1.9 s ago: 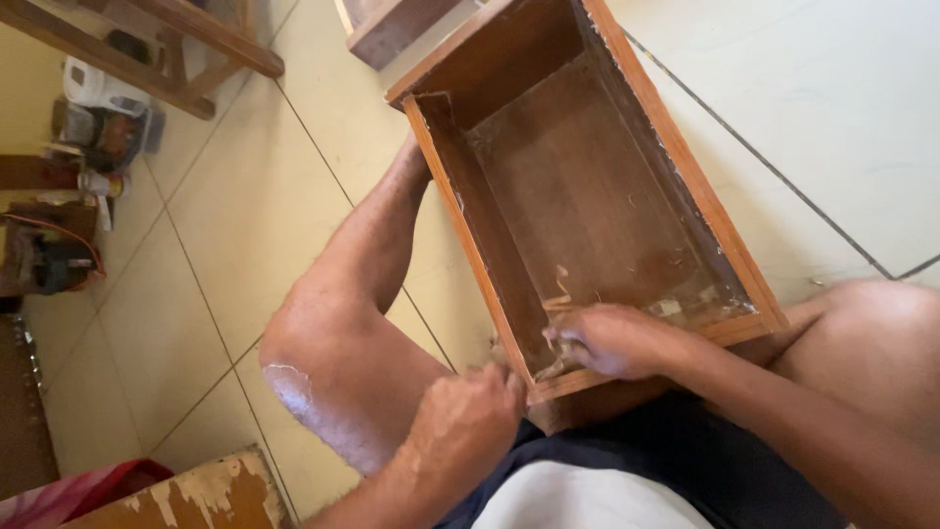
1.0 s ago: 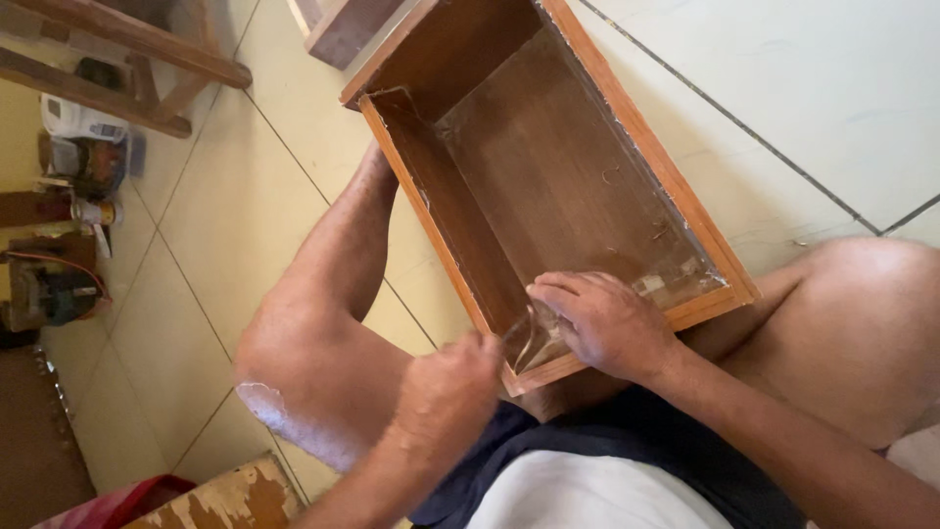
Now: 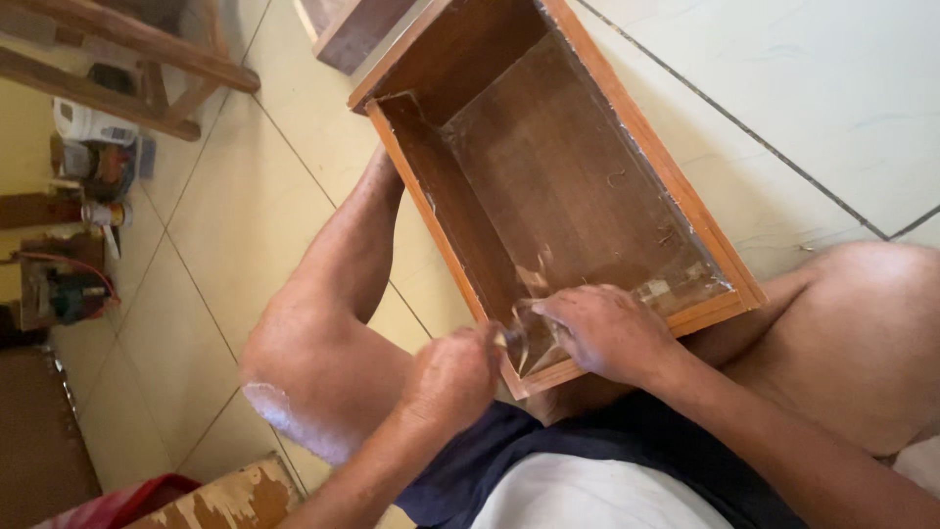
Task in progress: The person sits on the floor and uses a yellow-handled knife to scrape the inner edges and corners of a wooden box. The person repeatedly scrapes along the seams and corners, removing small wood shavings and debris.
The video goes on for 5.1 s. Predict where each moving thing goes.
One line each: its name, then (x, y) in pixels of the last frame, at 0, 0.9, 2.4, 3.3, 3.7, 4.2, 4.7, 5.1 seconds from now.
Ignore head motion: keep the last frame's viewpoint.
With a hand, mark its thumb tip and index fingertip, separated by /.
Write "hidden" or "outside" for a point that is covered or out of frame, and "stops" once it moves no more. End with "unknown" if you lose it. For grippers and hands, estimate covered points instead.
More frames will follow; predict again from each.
yellow-handled knife: (507, 335) (351, 263) (400, 113) (403, 64) (408, 71) (419, 82) (421, 176) (488, 288)
deep brown wooden drawer box: (552, 191) (564, 184) (597, 153) (605, 131) (610, 135) (583, 146) (564, 169) (552, 176)
left hand: (495, 358)/(492, 344) (352, 307)/(355, 281) (380, 127)/(373, 123) (378, 80)/(377, 87) (376, 73)/(380, 83) (393, 103)/(386, 99) (388, 213)/(387, 196) (458, 317)/(474, 308)
right hand: (555, 336)/(543, 314) (576, 216)/(563, 231) (433, 173)/(448, 130) (440, 175)/(446, 131) (442, 176)/(448, 133) (455, 158)/(461, 133) (681, 121)/(711, 91) (739, 231)/(768, 194)

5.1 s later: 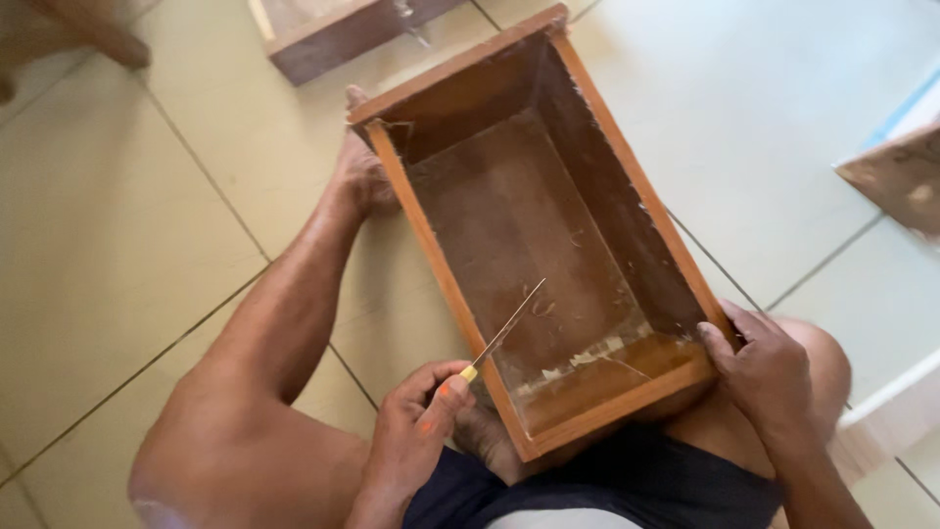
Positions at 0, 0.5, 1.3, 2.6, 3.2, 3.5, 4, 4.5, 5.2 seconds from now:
yellow-handled knife: (488, 350) (502, 364) (678, 366) (691, 361) (667, 365) (636, 372) (618, 370) (616, 379) (599, 380)
deep brown wooden drawer box: (533, 242) (523, 245) (560, 227) (601, 231) (608, 239) (611, 233) (613, 235) (611, 231) (602, 228)
left hand: (458, 379)/(468, 368) (477, 398)/(485, 386) (641, 386)/(642, 370) (661, 383)/(660, 367) (638, 385)/(636, 374) (614, 396)/(620, 370) (594, 396)/(597, 376) (591, 400)/(597, 372) (572, 406)/(581, 377)
right hand: (701, 321)/(722, 293) (685, 392)/(674, 362) (689, 381)/(713, 329) (680, 378)/(704, 329) (681, 380)/(704, 328) (683, 379)/(706, 329) stops

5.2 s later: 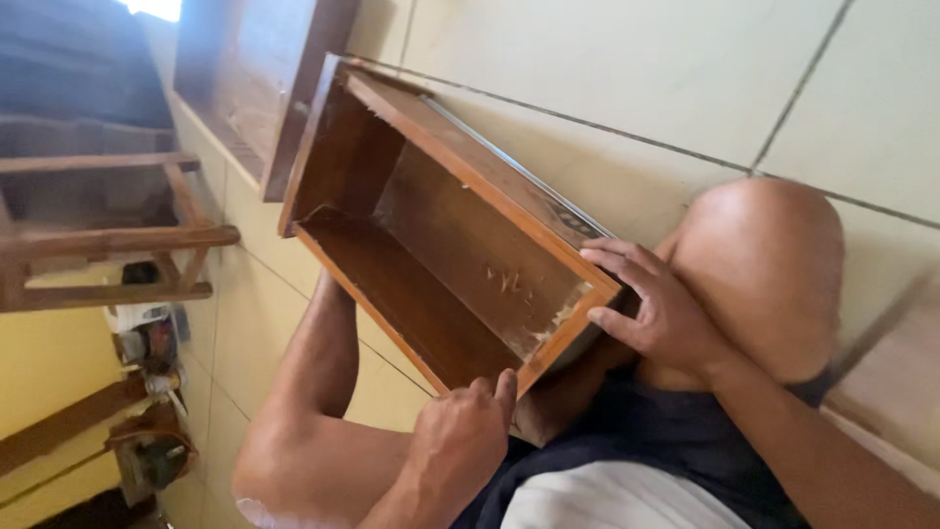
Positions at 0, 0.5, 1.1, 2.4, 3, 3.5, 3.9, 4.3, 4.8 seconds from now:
yellow-handled knife: (520, 369) (524, 370) (512, 386) (499, 414) (495, 427) (468, 420) (475, 443) (482, 442) (474, 406)
deep brown wooden drawer box: (445, 238) (446, 240) (446, 238) (447, 250) (444, 257) stops
left hand: (496, 410)/(503, 376) (490, 415)/(501, 378) (493, 430)/(496, 401) (481, 456)/(483, 431) (477, 458)/(473, 446) (451, 457)/(453, 434) (444, 484)/(464, 457) (469, 469)/(486, 442) (462, 428)/(461, 382)
right hand: (595, 320)/(589, 260) (600, 317)/(592, 257) (606, 317)/(598, 257) (611, 321)/(601, 259) stops

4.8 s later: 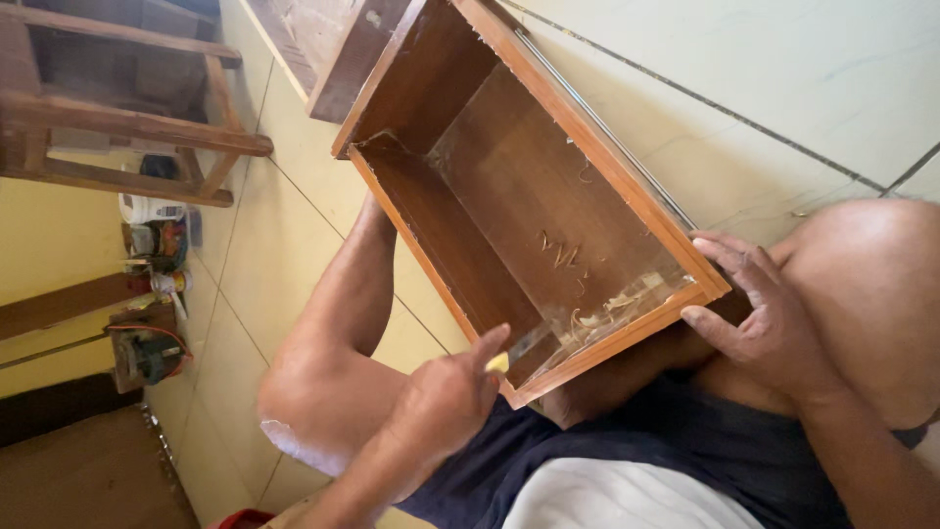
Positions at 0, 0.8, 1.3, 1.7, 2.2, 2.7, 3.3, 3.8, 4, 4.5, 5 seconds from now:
yellow-handled knife: (508, 357) (595, 354) (629, 344) (638, 324) (638, 340) (603, 306) (652, 307) (659, 308) (646, 312) (582, 280) (632, 254)
deep brown wooden drawer box: (519, 198) (505, 187) (520, 169) (520, 165) (526, 168) (527, 162) (538, 169) (540, 168) (537, 171) (524, 183) (507, 178)
left hand: (493, 376)/(499, 330) (589, 348)/(604, 337) (626, 339)/(617, 335) (647, 299)/(650, 292) (642, 327)/(630, 317) (611, 292)/(611, 280) (675, 311)/(679, 279) (684, 309)/(679, 289) (680, 308)/(648, 268) (601, 292)/(587, 246) (681, 276)/(676, 277)
right hand: (684, 311)/(695, 242) (674, 316)/(690, 252) (662, 321)/(682, 262) (657, 322)/(674, 264) (658, 318)/(678, 259) (660, 313)/(679, 257) (655, 312)/(674, 253) (656, 310)/(673, 252) (658, 311)/(673, 253) (656, 309)/(676, 252) (668, 310)/(688, 251)

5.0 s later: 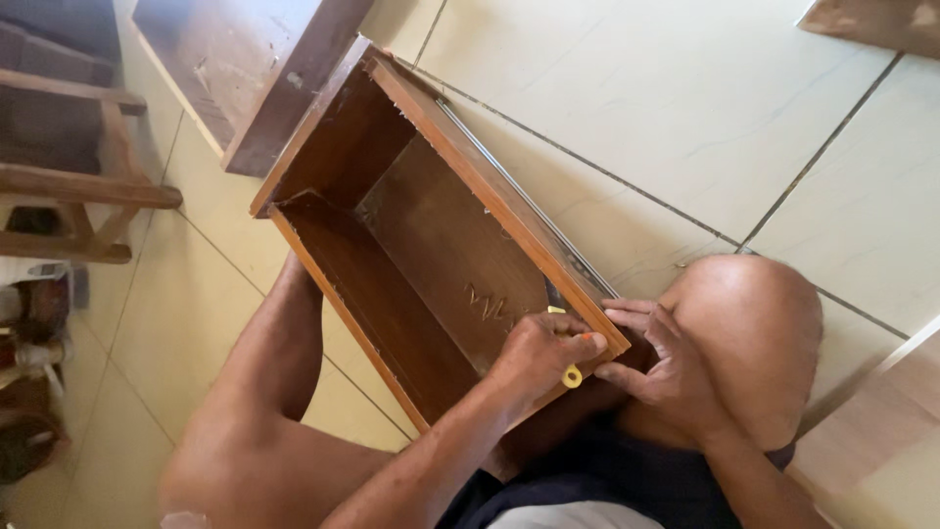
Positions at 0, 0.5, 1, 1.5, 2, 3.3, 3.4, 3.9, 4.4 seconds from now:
yellow-handled knife: (558, 317) (556, 320) (452, 312) (382, 379) (395, 414) (387, 400) (389, 407) (401, 401) (391, 384)
deep brown wooden drawer box: (433, 253) (427, 253) (429, 255) (430, 249) (441, 254) (535, 106) (528, 120) (523, 118) (545, 120)
left hand: (603, 338)/(600, 336) (590, 352)/(586, 352) (471, 353)/(483, 335) (421, 415)/(418, 413) (391, 464)/(379, 415) (400, 426)/(402, 418) (402, 424)/(404, 417) (412, 421)/(415, 417) (397, 407)/(414, 407)
right hand: (596, 370)/(606, 313) (598, 375)/(605, 316) (598, 375)/(596, 326) (538, 426)/(514, 387) (489, 489)/(454, 458) (637, 313)/(627, 272) (601, 304)/(607, 268) (399, 250)/(399, 223) (371, 244)/(373, 211)

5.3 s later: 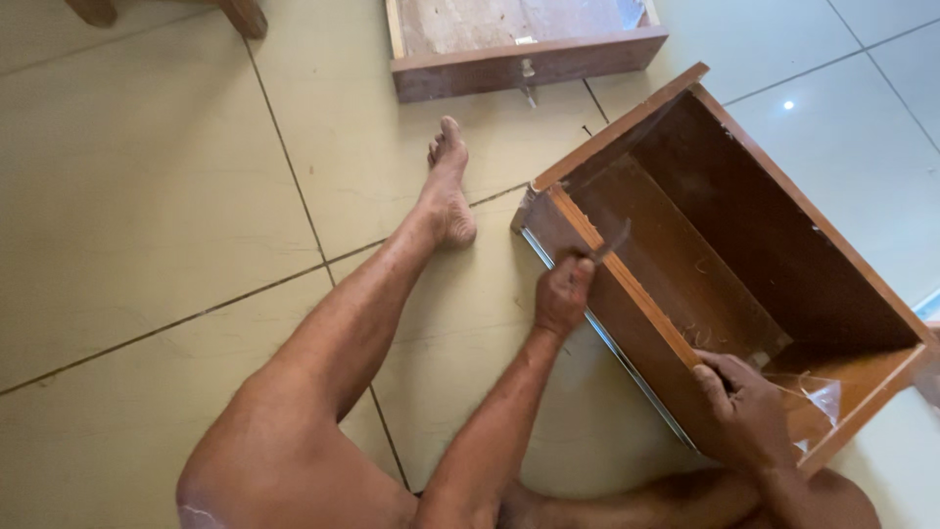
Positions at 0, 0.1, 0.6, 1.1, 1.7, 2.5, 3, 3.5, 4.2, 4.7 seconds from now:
yellow-handled knife: (599, 254) (623, 286) (634, 307) (781, 484) (677, 406) (848, 453) (845, 456) (827, 459) stops
deep brown wooden drawer box: (712, 272) (710, 272) (698, 248) stops
left hand: (587, 265)/(585, 268) (612, 289)/(605, 296) (643, 328)/(631, 339) (767, 493)/(763, 472) (666, 422)/(657, 433) (828, 464)/(836, 438) (837, 466)/(814, 444) (805, 475)/(815, 449) (804, 472)/(808, 448) (796, 477)/(809, 445)
right hand: (702, 367)/(699, 354) (727, 361)/(710, 350) (797, 361)/(763, 342) outside/(911, 442) (772, 479)/(830, 462) (821, 471)/(844, 449) (791, 456)/(830, 438) (763, 447)/(807, 427) (780, 461)/(824, 438) (781, 464)/(829, 440)

